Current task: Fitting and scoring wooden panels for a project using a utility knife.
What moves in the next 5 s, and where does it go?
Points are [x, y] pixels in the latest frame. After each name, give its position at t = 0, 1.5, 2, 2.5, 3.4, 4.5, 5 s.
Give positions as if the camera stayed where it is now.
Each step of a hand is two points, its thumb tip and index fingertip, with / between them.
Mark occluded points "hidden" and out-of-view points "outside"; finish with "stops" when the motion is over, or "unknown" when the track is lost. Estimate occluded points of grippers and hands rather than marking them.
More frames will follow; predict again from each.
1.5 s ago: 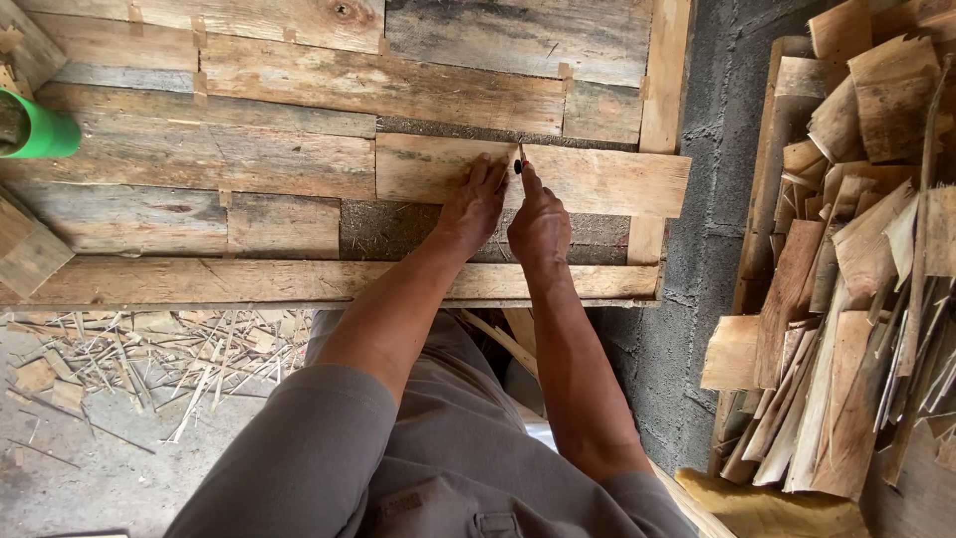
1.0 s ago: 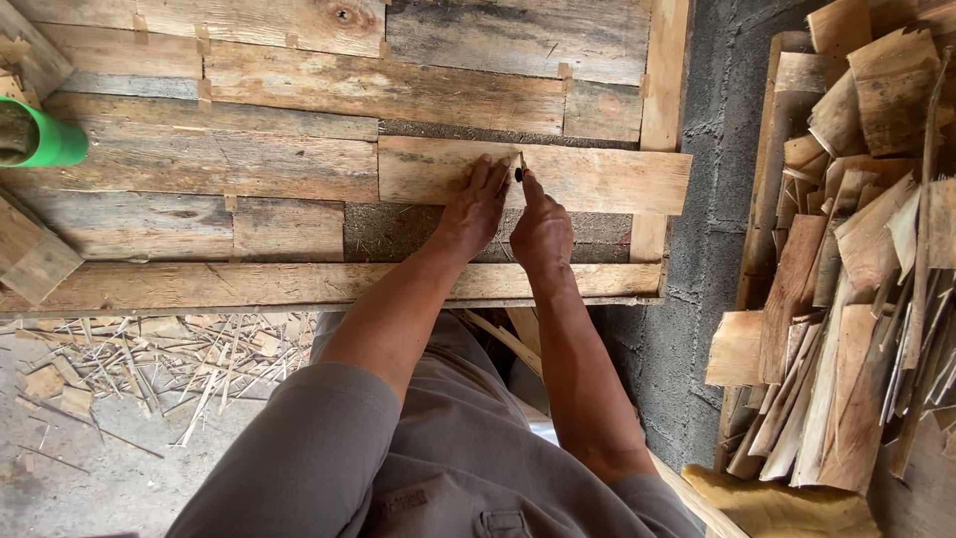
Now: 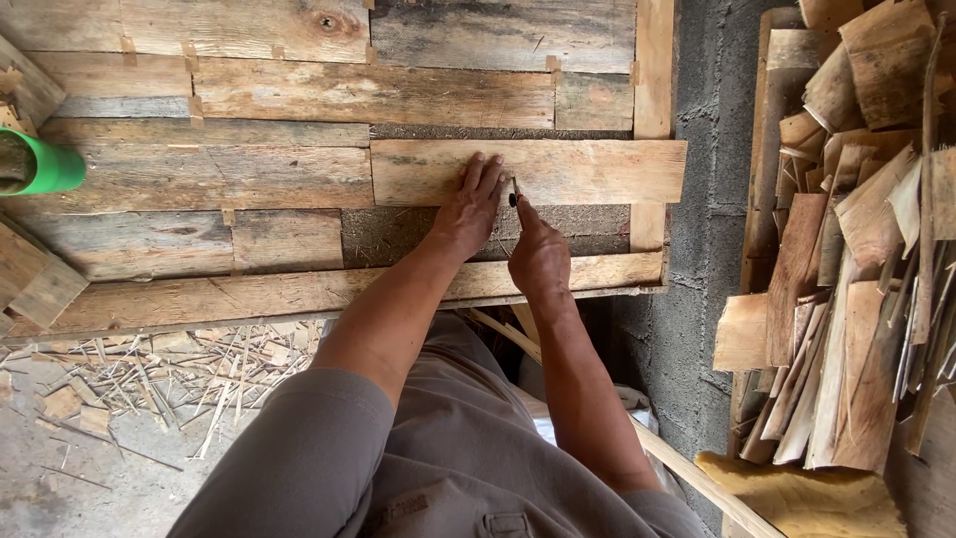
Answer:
red utility knife: [515, 199] [522, 222] [519, 231] [527, 230] [520, 179] [520, 184] [521, 207]
left hand: [477, 204]/[504, 171] [474, 220]/[510, 204] [471, 219]/[511, 206] [491, 223]/[509, 207] [470, 224]/[483, 230] [502, 209]/[496, 171] [488, 222]/[504, 216]
right hand: [531, 232]/[523, 198] [537, 254]/[529, 221] [533, 267]/[526, 229] [541, 254]/[533, 228] [529, 212]/[530, 177] [536, 212]/[527, 183] [535, 230]/[529, 205]

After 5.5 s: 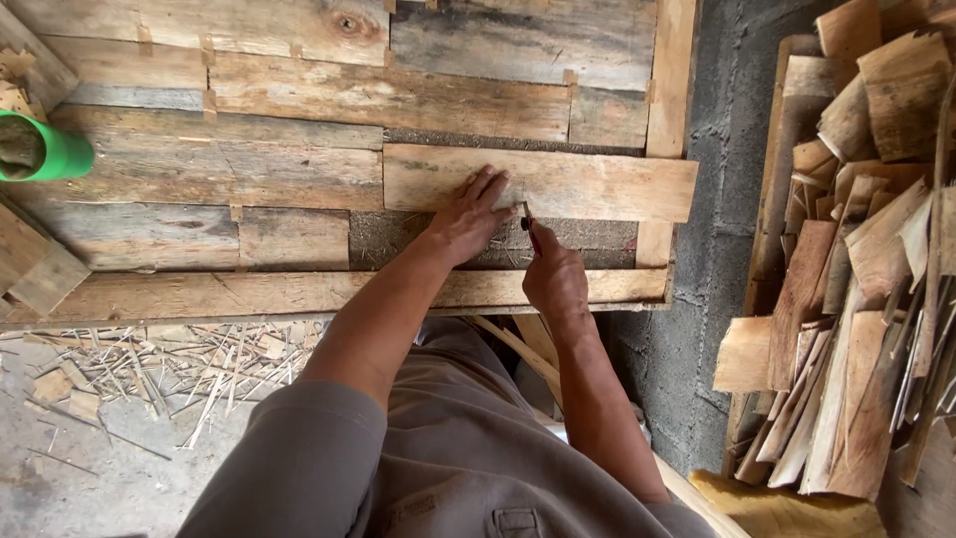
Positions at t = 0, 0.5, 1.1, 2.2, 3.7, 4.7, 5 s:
red utility knife: [529, 226] [532, 241] [527, 180] [529, 184] [535, 184] [529, 180] [527, 179]
left hand: [474, 218]/[517, 213] [485, 219]/[517, 212] [478, 224]/[479, 230] [487, 208]/[518, 206] [478, 216]/[508, 208] [478, 222]/[488, 223] [483, 219]/[493, 215]
right hand: [544, 250]/[534, 222] [541, 258]/[535, 236] [532, 205]/[533, 174] [542, 207]/[537, 182] [542, 213]/[546, 178] [534, 209]/[538, 179] [536, 205]/[535, 177]

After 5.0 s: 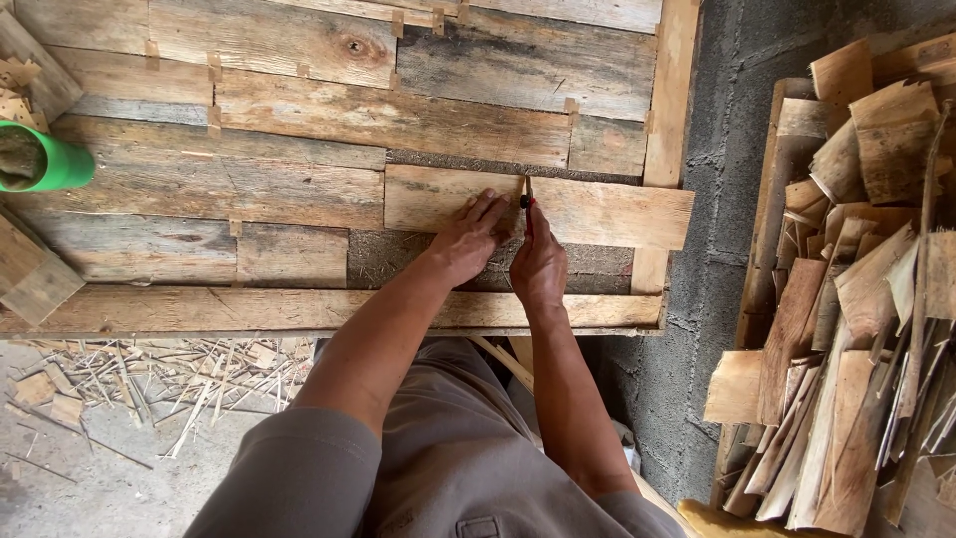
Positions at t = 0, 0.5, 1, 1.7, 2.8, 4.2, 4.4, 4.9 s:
red utility knife: [527, 205] [527, 203] [523, 247] [680, 210] [756, 227] [646, 246] [628, 251] [590, 242]
light wood veneer strip: [608, 214] [608, 214] [608, 214] [595, 211] [651, 230] [517, 209] [503, 232] [469, 245]
left hand: [482, 242]/[493, 238] [484, 236]/[514, 236] [476, 238]/[518, 233] [490, 240]/[512, 231] [498, 234]/[511, 216] [417, 337]/[396, 285] [418, 341]/[396, 286] [406, 338]/[383, 291]
right hand: [535, 231]/[535, 203] [537, 233]/[538, 204] [536, 279]/[532, 246] [670, 226]/[673, 224] [758, 245]/[740, 248] [604, 248]/[616, 246] [587, 257]/[601, 255] [551, 257]/[565, 253]

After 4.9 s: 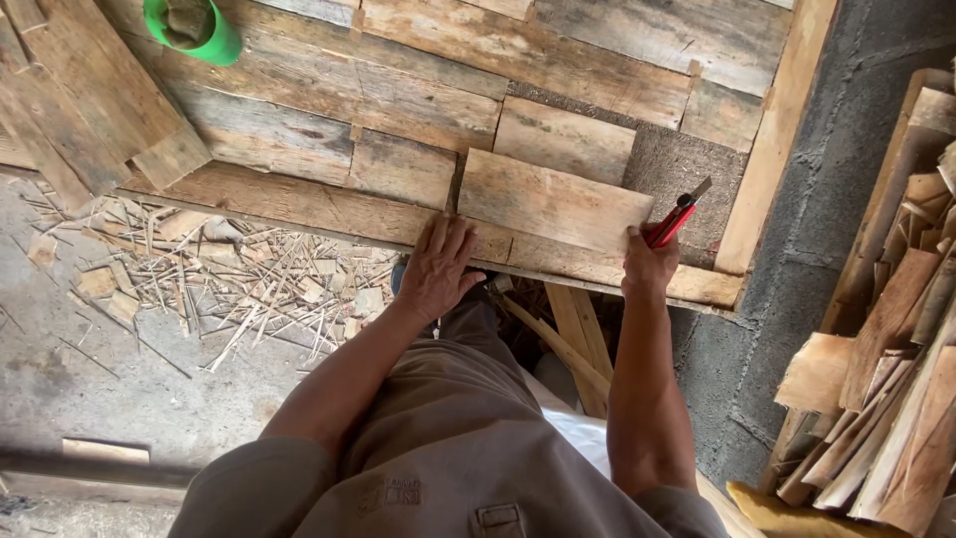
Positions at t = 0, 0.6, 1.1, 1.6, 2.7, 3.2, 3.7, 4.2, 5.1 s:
red utility knife: [674, 218] [666, 211] [669, 205] [665, 198] [663, 201] [665, 203] [674, 202] [675, 197] [690, 212]
light wood veneer strip: [553, 203] [546, 199] [544, 200] [541, 200] [540, 200] [540, 203] [548, 201] [548, 197] [565, 180]
left hand: [485, 276]/[472, 227] [484, 275]/[474, 226] [485, 275]/[472, 227] [485, 279]/[473, 228] [485, 280]/[472, 229] [483, 283]/[472, 230] [485, 279]/[464, 224] [483, 277]/[465, 224] [478, 258]/[460, 217]

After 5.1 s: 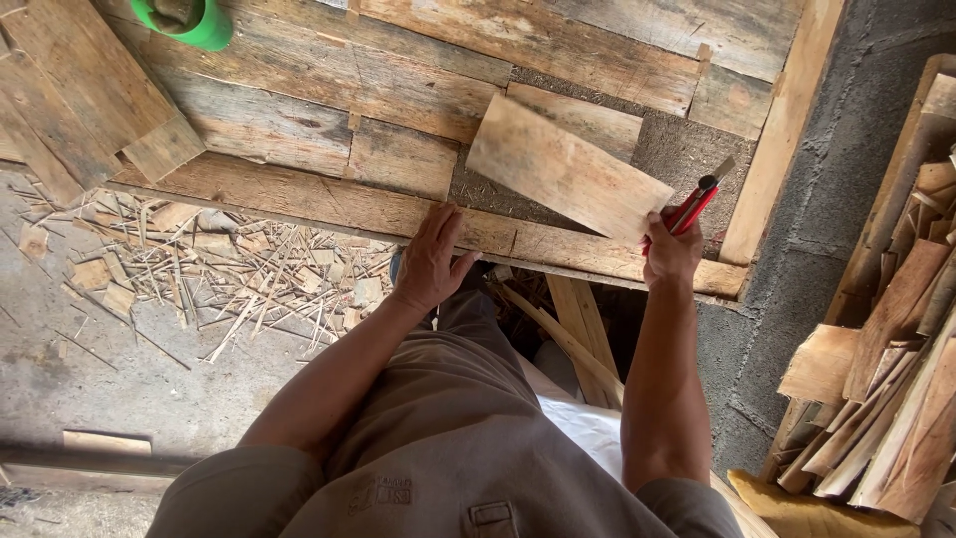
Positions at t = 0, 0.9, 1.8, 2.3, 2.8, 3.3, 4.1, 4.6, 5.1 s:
red utility knife: [693, 205] [459, 254] [450, 261] [450, 264] [451, 259] [452, 255] [448, 254] [447, 252] [439, 214]
light wood veneer strip: [566, 170] [393, 165] [393, 156] stops
left hand: [478, 252]/[458, 209] [369, 170]/[363, 126] [417, 220]/[424, 162] [420, 215]/[427, 162] [419, 205]/[432, 160] [419, 205]/[430, 159] [418, 206]/[430, 159] [418, 205]/[429, 158] [409, 185]/[433, 162]
right hand: [648, 213]/[659, 211] [433, 271]/[440, 261] [417, 266]/[424, 263] [415, 267]/[424, 265] [417, 263]/[425, 263] [417, 263]/[422, 261] [415, 263]/[421, 261] [414, 262]/[421, 261] [431, 242]/[455, 207]

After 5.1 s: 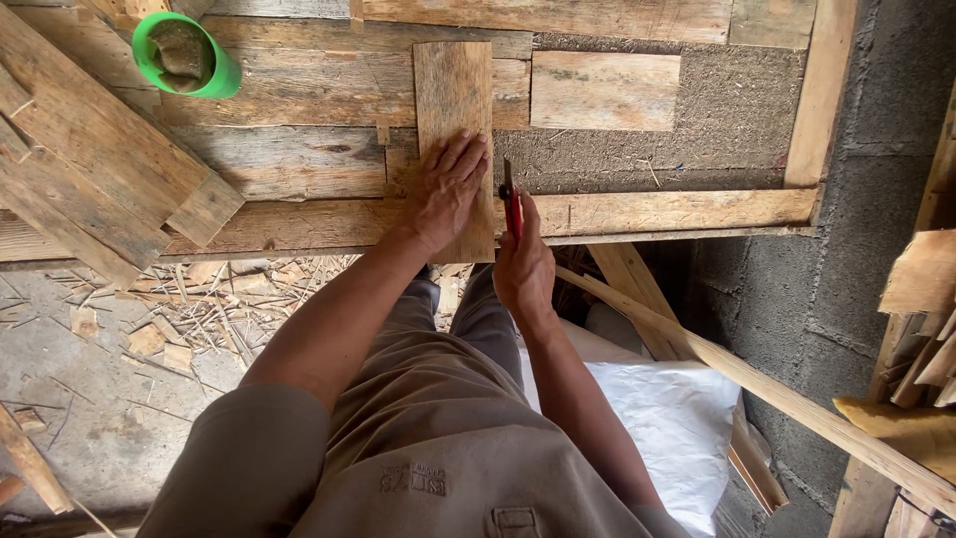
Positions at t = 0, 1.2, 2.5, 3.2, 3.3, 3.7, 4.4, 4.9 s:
red utility knife: [512, 203] [500, 168] [499, 175] [505, 203] [512, 196] [499, 166] [499, 189] [496, 159]
left hand: [469, 180]/[490, 150] [482, 194]/[491, 152] [482, 197]/[490, 155] [479, 197]/[490, 160] [480, 193]/[489, 157] stops
right hand: [509, 233]/[528, 192] [510, 192]/[507, 167] [504, 208]/[510, 168] [518, 219]/[511, 196] [527, 216]/[520, 189] [510, 197]/[510, 161] [515, 211]/[505, 181] [508, 188]/[508, 153]

